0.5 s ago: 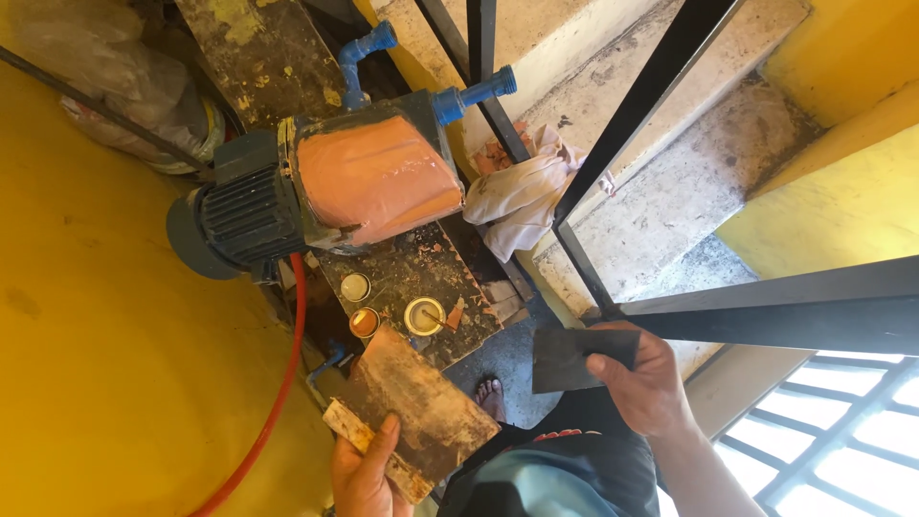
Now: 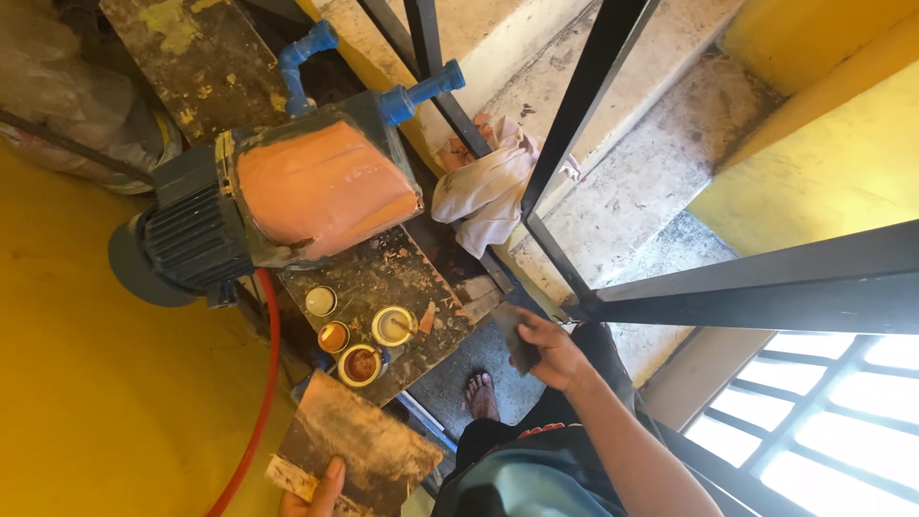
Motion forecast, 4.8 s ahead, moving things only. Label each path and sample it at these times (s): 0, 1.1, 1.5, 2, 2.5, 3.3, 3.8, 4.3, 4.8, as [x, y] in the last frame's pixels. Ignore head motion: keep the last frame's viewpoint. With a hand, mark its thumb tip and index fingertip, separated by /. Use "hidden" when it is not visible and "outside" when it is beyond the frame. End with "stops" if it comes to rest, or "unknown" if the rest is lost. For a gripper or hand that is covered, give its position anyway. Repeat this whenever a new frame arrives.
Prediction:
black rectangular putty spreader: [515, 337] [501, 340] [502, 345] [510, 352] [530, 348] [522, 319] [510, 287] [484, 284] [484, 294]
wide putty-stained scraper with wooden grip: [356, 449] [368, 461] [370, 459] [376, 449] [379, 440] [399, 439] [407, 444] [399, 458] [408, 459]
left hand: [337, 465]/[323, 446] [348, 475]/[336, 482] [353, 482]/[340, 493] [353, 465]/[348, 470] [362, 450]/[350, 427] [382, 453]/[360, 418] [394, 459]/[373, 445] [394, 465]/[368, 443] [400, 473]/[370, 448]
right hand: [525, 325]/[508, 306] [495, 328]/[482, 320] [492, 330]/[482, 325] [499, 336]/[492, 331] [527, 340]/[509, 346] [538, 315]/[515, 314] [524, 298]/[522, 304] [487, 296]/[485, 275] [488, 307]/[484, 289]

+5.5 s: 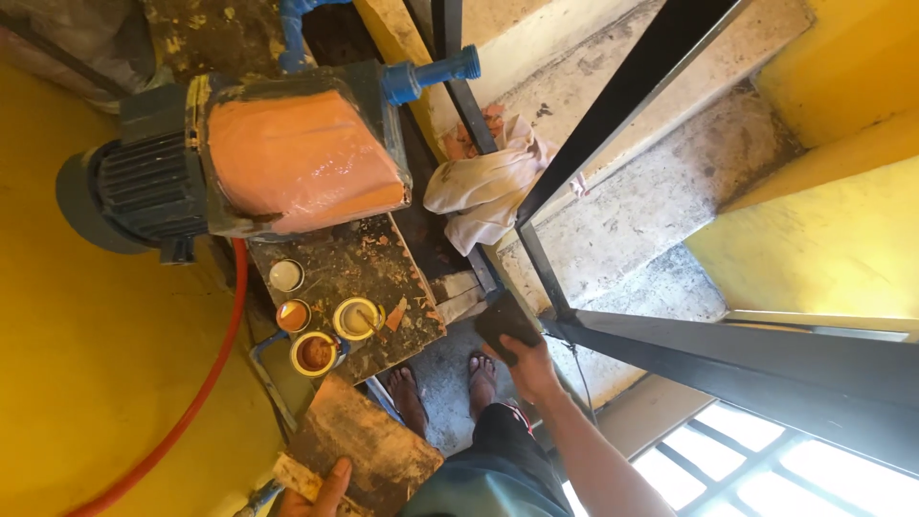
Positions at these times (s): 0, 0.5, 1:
black rectangular putty spreader: [505, 326] [494, 310] [488, 316]
wide putty-stained scraper with wooden grip: [359, 449] [367, 455] [366, 471]
left hand: [342, 467]/[327, 437] [347, 469]/[340, 454] [349, 484]/[335, 460]
right hand: [498, 342]/[498, 319] [493, 323]/[494, 302] [486, 329]/[488, 315]

